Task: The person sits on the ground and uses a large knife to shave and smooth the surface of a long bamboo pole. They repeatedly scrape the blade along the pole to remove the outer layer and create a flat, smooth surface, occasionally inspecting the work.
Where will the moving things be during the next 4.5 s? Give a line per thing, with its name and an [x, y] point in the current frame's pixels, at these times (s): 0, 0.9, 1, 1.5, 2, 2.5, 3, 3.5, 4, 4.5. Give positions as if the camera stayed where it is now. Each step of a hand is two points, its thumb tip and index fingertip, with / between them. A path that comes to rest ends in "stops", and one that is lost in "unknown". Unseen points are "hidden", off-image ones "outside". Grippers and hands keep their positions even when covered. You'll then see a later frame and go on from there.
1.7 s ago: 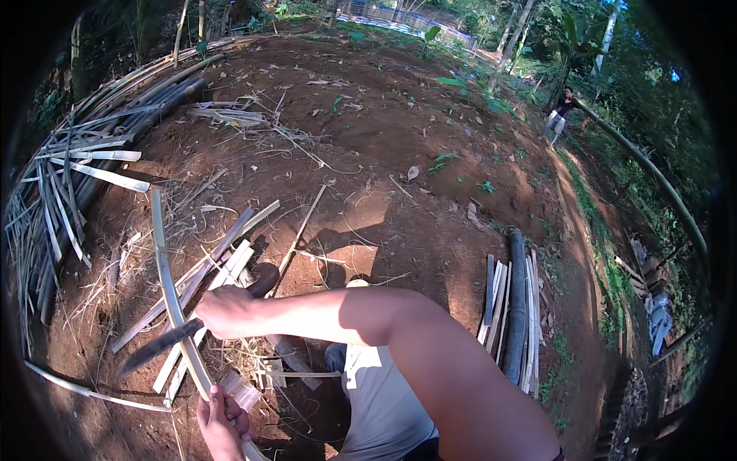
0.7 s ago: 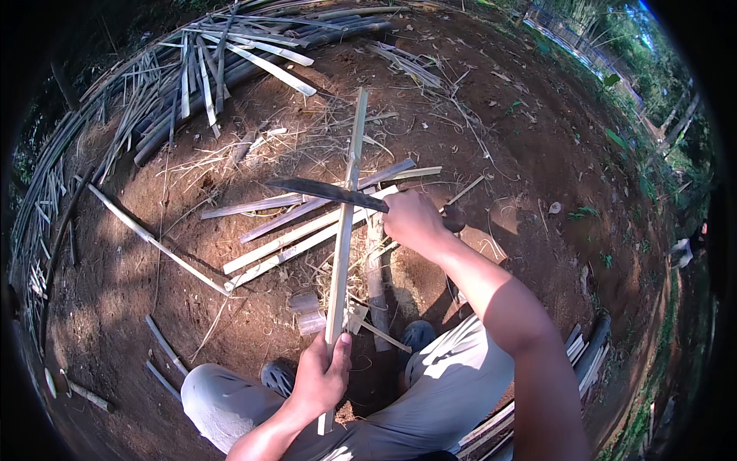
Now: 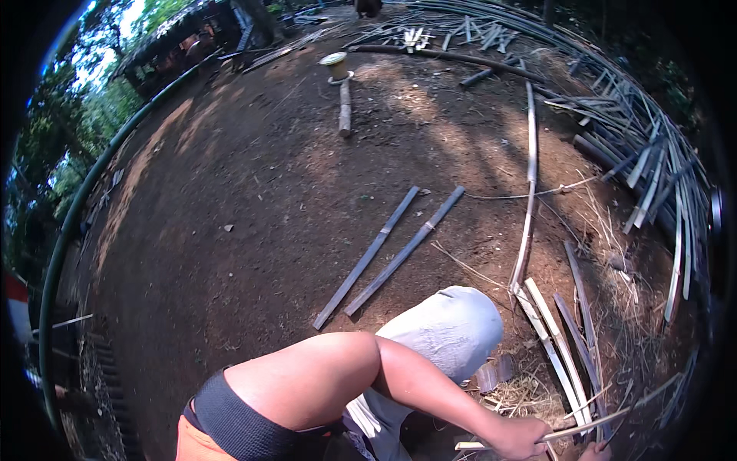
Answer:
large knife with curved wooden handle: [610, 436] [600, 405] [594, 382] [587, 397] [587, 394] hidden hidden hidden hidden [571, 411]
long flat bamboo strip: [582, 428] [571, 408] [571, 394] [577, 410] [578, 406] [587, 377] [589, 393] [590, 400] [601, 398] [608, 398]
left hand: [545, 451]/[548, 442] [546, 435]/[532, 433] [548, 421]/[531, 423] [545, 418]/[533, 417] [555, 405]/[542, 407] [562, 392]/[549, 388] [569, 398]/[555, 398] [570, 396]/[556, 399] [569, 399]/[558, 407] [565, 417]/[550, 424]
right hand: [595, 444]/[600, 446] [586, 414]/[587, 415] [585, 397]/[587, 395] [571, 423]/[572, 420] [575, 413]/[578, 410] unknown

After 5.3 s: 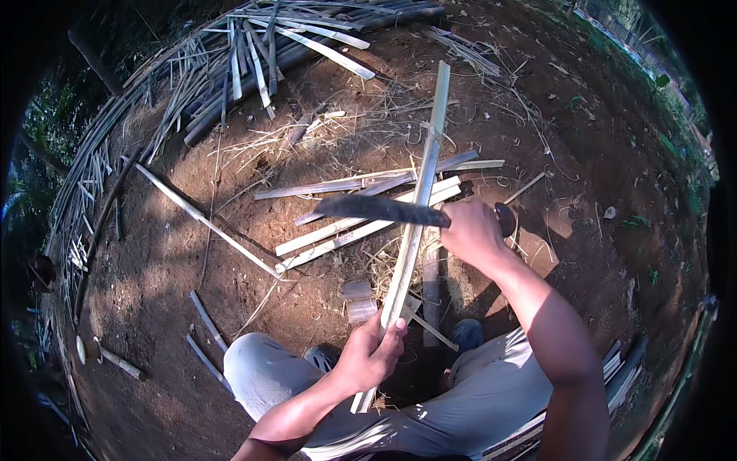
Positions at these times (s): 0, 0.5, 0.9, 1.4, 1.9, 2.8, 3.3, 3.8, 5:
large knife with curved wooden handle: [420, 216] [505, 160] [449, 138] [343, 153] [397, 129] [384, 173] hidden hidden [429, 212]
long flat bamboo strip: [411, 240] [434, 259] [360, 315] [303, 262] [324, 210] [316, 204] [338, 193] [358, 182] [355, 253]
left hand: [405, 328]/[406, 334] [412, 333]/[411, 329] [355, 394]/[357, 389] [321, 355]/[311, 359] [254, 391]/[257, 395] [312, 388]/[318, 379] [315, 417]/[307, 415] [271, 383]/[279, 392] [383, 341]/[384, 349]
right hand: [463, 219]/[461, 225] [502, 178]/[507, 183] [460, 144]/[469, 150] [319, 150]/[321, 174] [361, 128]/[355, 135] [361, 128]/[364, 141] [342, 143]/[346, 150] [412, 135]/[404, 122] [399, 229]/[425, 246]

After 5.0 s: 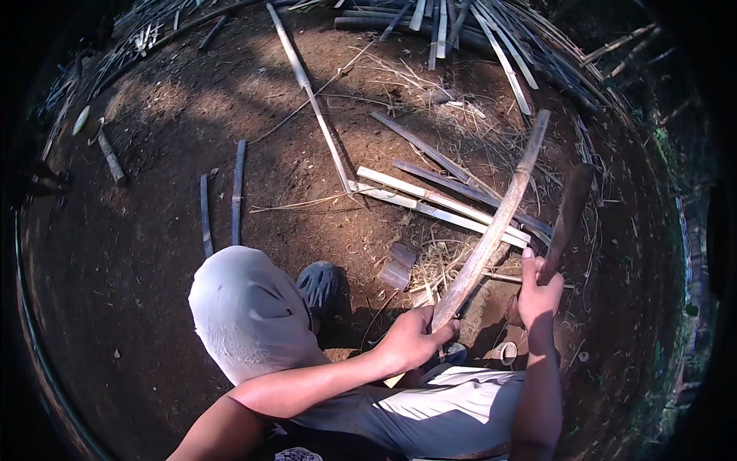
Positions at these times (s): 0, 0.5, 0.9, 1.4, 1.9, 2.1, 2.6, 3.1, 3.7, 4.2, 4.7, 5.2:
large knife with curved wooden handle: [553, 259] [413, 329] [426, 316] [520, 241] [531, 228] [528, 224] [572, 252] [569, 232] [598, 248] [608, 274] [553, 242] [492, 253]
long flat bamboo strip: [489, 242] [468, 246] [469, 236] [483, 258] [482, 260] [483, 256] [531, 254] [535, 240] [547, 242] [570, 232] [575, 218] [482, 242]
left hand: [459, 323]/[442, 330] [442, 334]/[436, 328] [438, 330]/[433, 322] [443, 353]/[434, 346] [427, 359]/[420, 349] [429, 354]/[428, 342] [419, 356]/[414, 344] [423, 346]/[412, 339] [435, 339]/[418, 324] [518, 277]/[508, 254] [557, 254]/[528, 283] [464, 294]/[453, 314]
right hand: [527, 253]/[528, 277] [445, 325]/[446, 326] [458, 310]/[460, 314] [525, 265]/[523, 271] [530, 253]/[528, 257] [536, 248]/[534, 250] [562, 253]/[562, 256] [559, 219]/[550, 239] [575, 232]/[569, 240] [578, 258]/[560, 258] [552, 261]/[567, 262] [516, 268]/[517, 270]

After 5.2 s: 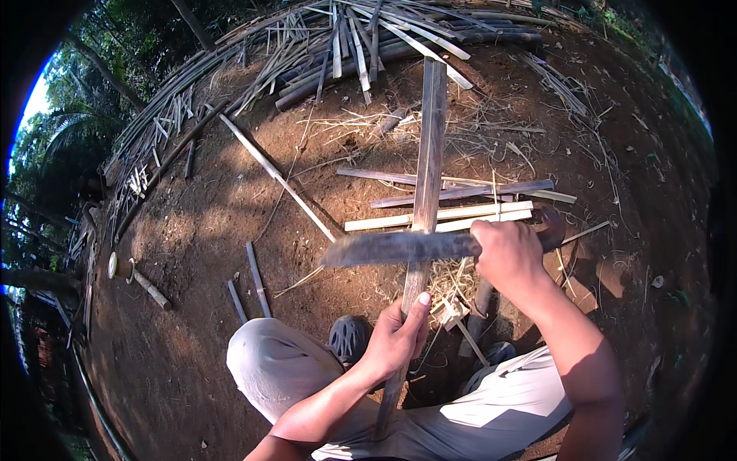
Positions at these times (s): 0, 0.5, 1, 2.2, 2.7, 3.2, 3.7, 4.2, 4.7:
large knife with curved wooden handle: [447, 245] [427, 285] [424, 297] [438, 257] [421, 282] [409, 299] [484, 177] [525, 167] [541, 166]
long flat bamboo strip: [421, 242] [422, 259] [417, 270] [421, 255] [421, 264] [416, 270] [426, 283] [455, 283] [509, 278]
left hand: [423, 298]/[426, 320] [434, 304]/[423, 323] [434, 320]/[422, 333] [435, 326]/[412, 339] [432, 323]/[417, 336] [419, 316]/[418, 329] [423, 329]/[414, 334] [452, 338]/[438, 337] [472, 365]/[461, 364]
right hand: [481, 247]/[483, 248] [467, 242]/[469, 249] [454, 267]/[457, 275] [469, 240]/[469, 246] [455, 263]/[458, 272] [441, 289]/[444, 291] [512, 203]/[507, 207] [547, 195]/[540, 196] [554, 196]/[554, 195]

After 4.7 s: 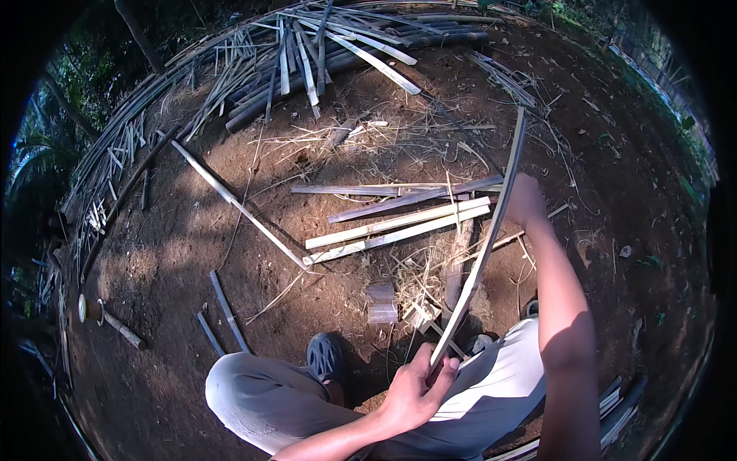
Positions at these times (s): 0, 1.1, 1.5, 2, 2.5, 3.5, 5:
large knife with curved wooden handle: [493, 165] [401, 275] [398, 306] [402, 281] [388, 280] [403, 284] [378, 297]
long flat bamboo strip: [474, 277] [385, 273] [381, 283] [394, 268] [366, 267] [386, 279] [361, 258]
left hand: [453, 364]/[442, 364] [393, 319]/[396, 341] [389, 329]/[391, 347] [392, 321]/[388, 345] [370, 319]/[368, 338] [394, 335]/[399, 348] [366, 310]/[364, 332]
right hand: [508, 192]/[508, 191] [426, 250]/[429, 255] [428, 286]/[428, 288] [432, 265]/[432, 270] [416, 269]/[416, 276] [426, 257]/[429, 261] [388, 305]/[398, 301]

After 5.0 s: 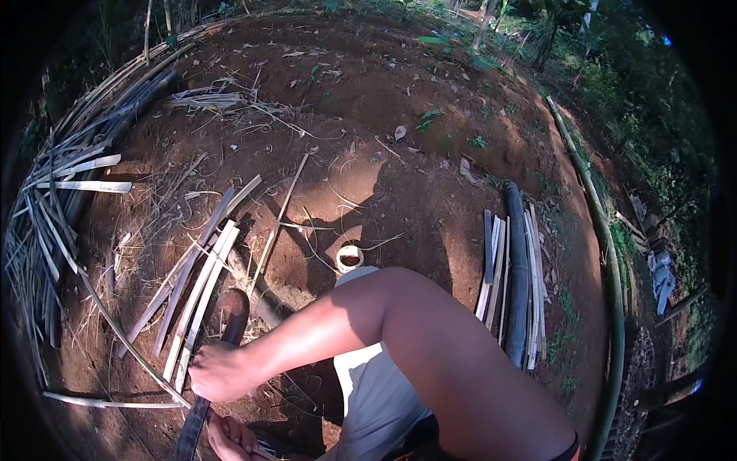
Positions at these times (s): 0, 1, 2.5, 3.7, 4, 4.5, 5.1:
large knife with curved wooden handle: [205, 392] [182, 356] [183, 344] [169, 287] [189, 323] [211, 193] [165, 250]
long flat bamboo strip: [161, 383] [182, 391] [196, 386] [212, 383] [210, 381] [230, 359] [144, 398]
left hand: [202, 412]/[221, 426] [216, 409]/[234, 430] [242, 411]/[246, 425] [258, 406]/[260, 420] [261, 415]/[262, 426] [281, 411]/[278, 424] [163, 409]/[195, 409]
right hand: [217, 390]/[220, 380] [195, 344]/[213, 342] [195, 322]/[198, 324] [184, 274]/[189, 278] [187, 279]/[190, 280] [205, 211]/[210, 210] [165, 283]/[187, 282]

